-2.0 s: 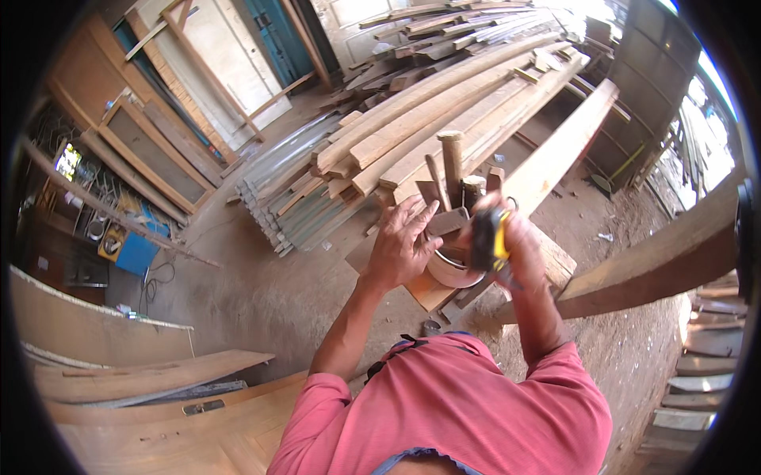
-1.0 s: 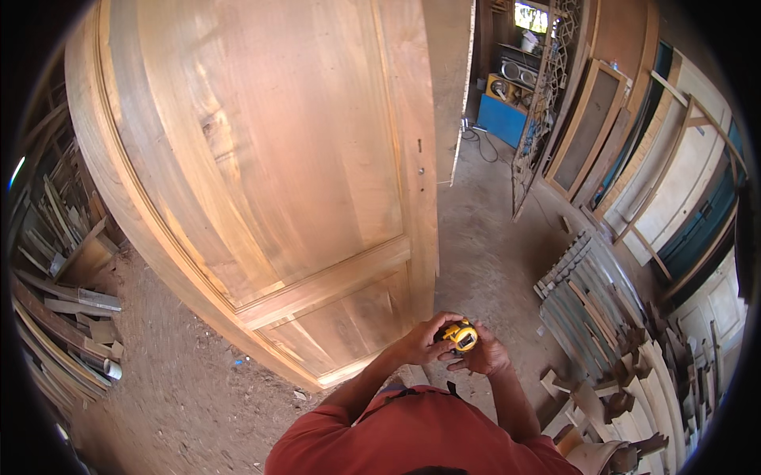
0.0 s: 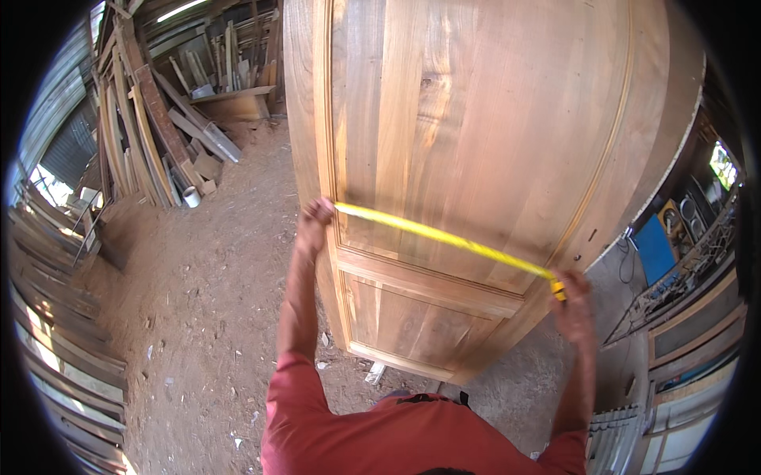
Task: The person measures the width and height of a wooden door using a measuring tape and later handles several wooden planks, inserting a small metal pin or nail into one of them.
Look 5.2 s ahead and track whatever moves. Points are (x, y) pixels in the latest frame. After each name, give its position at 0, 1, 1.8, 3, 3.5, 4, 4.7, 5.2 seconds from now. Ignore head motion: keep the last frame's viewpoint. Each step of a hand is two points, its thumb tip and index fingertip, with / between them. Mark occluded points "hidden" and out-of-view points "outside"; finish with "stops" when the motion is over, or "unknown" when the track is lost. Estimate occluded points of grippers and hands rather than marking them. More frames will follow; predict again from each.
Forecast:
yellow and black tape measure: (559, 290) (618, 255) (623, 255) (495, 318) (558, 171) (557, 150) (467, 363) (417, 456)
left hand: (332, 203)/(334, 204) (278, 164)/(274, 158) (327, 200)/(306, 186) (391, 192)/(371, 164) (425, 234)/(420, 190) (419, 236)/(419, 192) (469, 340)/(480, 320) (457, 382)/(455, 384)
right hand: (558, 301)/(558, 273) (617, 263)/(620, 241) (618, 262)/(623, 241) (493, 325)/(489, 308) (568, 149)/(565, 145) (567, 124)/(564, 125) (459, 363)/(470, 351) (403, 450)/(415, 444)

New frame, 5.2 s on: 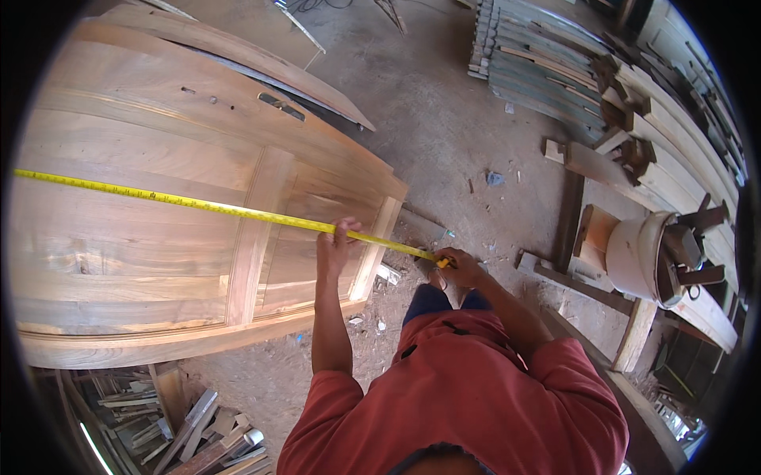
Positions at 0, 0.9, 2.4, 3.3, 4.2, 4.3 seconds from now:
yellow and black tape measure: (445, 261) (559, 383) (414, 244) (416, 249) stops
left hand: (342, 221)/(351, 219) (289, 220)/(297, 220) (309, 212)/(308, 220) (310, 209)/(306, 215) stops
right hand: (442, 271)/(439, 256) (555, 395)/(557, 394) (410, 251)/(413, 255) stops

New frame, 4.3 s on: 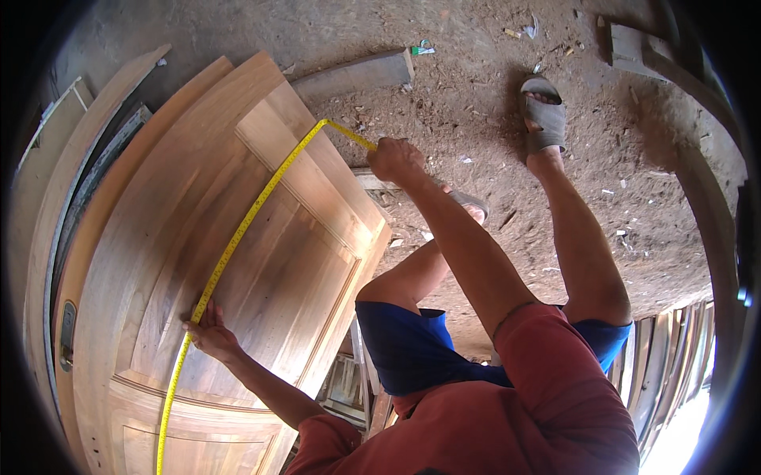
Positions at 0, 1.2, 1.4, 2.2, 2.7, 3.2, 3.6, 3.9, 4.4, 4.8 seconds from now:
yellow and black tape measure: (378, 150) (378, 153) (377, 153) (378, 150) (382, 155) (380, 154) (379, 154) (384, 163) (460, 250) (436, 321)
left hand: (183, 324)/(194, 307) (182, 323)/(192, 309) (182, 322)/(192, 308) (183, 322)/(194, 308) (183, 322)/(193, 309) (182, 323)/(194, 309) (182, 323)/(195, 309) (186, 318)/(199, 304) (228, 294)/(251, 285) (317, 309)/(322, 294)
right hand: (377, 154)/(384, 153) (373, 158)/(381, 158) (374, 156)/(381, 157) (375, 156)/(383, 156) (384, 161)/(387, 160) (380, 160)/(382, 159) (376, 157)/(383, 158) (386, 164)/(394, 158) (466, 230)/(474, 219) (438, 333)/(431, 317)

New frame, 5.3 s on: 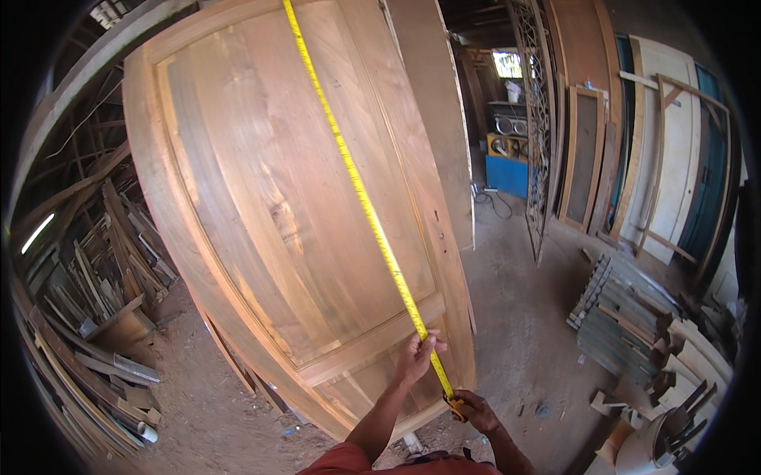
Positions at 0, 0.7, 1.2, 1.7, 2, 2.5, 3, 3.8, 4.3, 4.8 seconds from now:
yellow and black tape measure: (455, 405) (409, 359) (382, 285) (414, 242) (457, 210) (454, 203) (455, 207) (427, 418) (419, 422) (471, 446)
left hand: (433, 339)/(439, 336) (304, 302)/(312, 297) (218, 333)/(212, 332) (214, 333)/(214, 332) (212, 330)/(214, 332) (207, 333)/(208, 334) (212, 333)/(212, 335) (252, 346)/(247, 345) (270, 369)/(263, 367) (267, 359)/(254, 355)
right hand: (457, 405)/(452, 398) (414, 360)/(408, 349) (392, 288)/(382, 277) (418, 247)/(412, 235) (457, 217)/(453, 205) (456, 210)/(451, 199) (457, 217)/(452, 207) (425, 417)/(420, 415) (418, 423)/(415, 419) (465, 442)/(464, 438)

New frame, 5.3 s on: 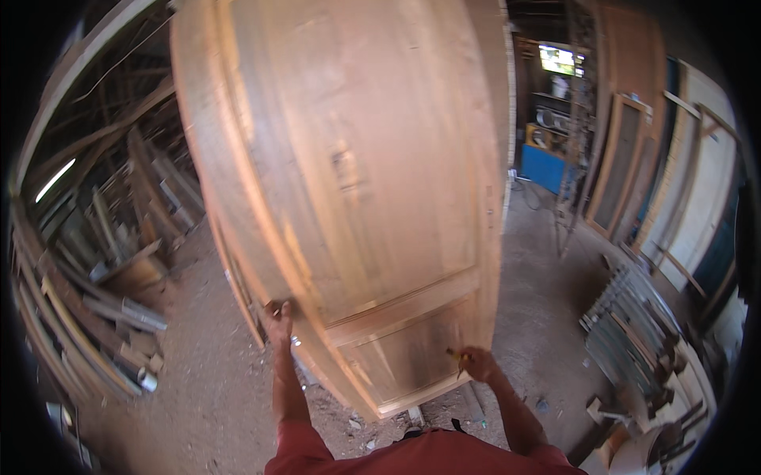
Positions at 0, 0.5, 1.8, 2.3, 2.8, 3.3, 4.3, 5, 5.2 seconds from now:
yellow and black tape measure: (461, 359) (318, 268) (374, 106) (370, 115) (364, 97) (370, 132) (464, 405) outside outside
left hand: (284, 305)/(270, 301) (285, 297)/(279, 292) (396, 380)/(392, 373) (382, 415)/(377, 411) (379, 415)/(374, 412) (379, 410)/(374, 406) (437, 359)/(437, 359) (415, 334)/(414, 333) (412, 334)/(411, 333)
right hand: (461, 360)/(459, 355) (319, 276)/(317, 265) (369, 82)/(370, 89) (366, 92)/(367, 99) (359, 76)/(360, 84) (373, 113)/(370, 119) (457, 411)/(459, 404) outside outside

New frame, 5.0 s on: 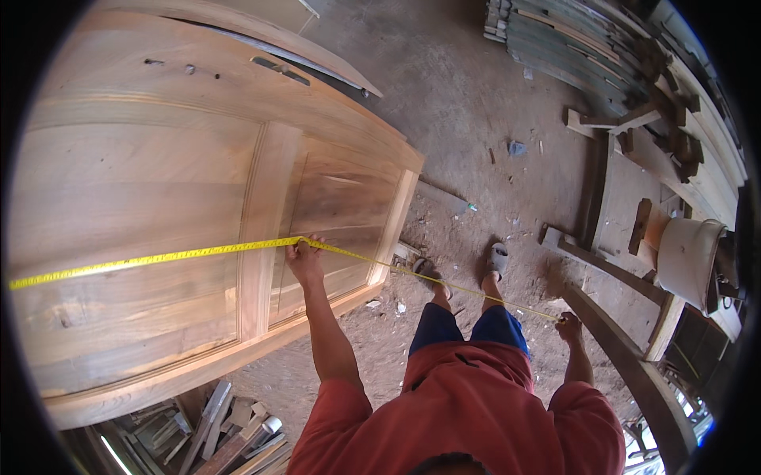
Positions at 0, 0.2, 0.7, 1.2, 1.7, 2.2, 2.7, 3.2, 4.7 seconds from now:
yellow and black tape measure: (562, 322) (559, 314) (560, 315) (471, 240) (429, 216) (434, 221) (429, 218) (427, 222) (437, 236)
left hand: (302, 239)/(300, 238) (299, 241)/(298, 241) (289, 246)/(285, 242) (277, 237)/(274, 232) (262, 239)/(261, 238) (253, 242)/(248, 244) (253, 240)/(247, 243) (244, 241)/(236, 246) (268, 234)/(266, 235)
right hand: (556, 326)/(562, 316) (556, 324)/(559, 315) (556, 321)/(559, 321) (462, 241)/(467, 242) (421, 227)/(425, 229) (427, 231)/(429, 234) (421, 229)/(421, 230) (419, 229)/(419, 231) (427, 251)/(428, 250)

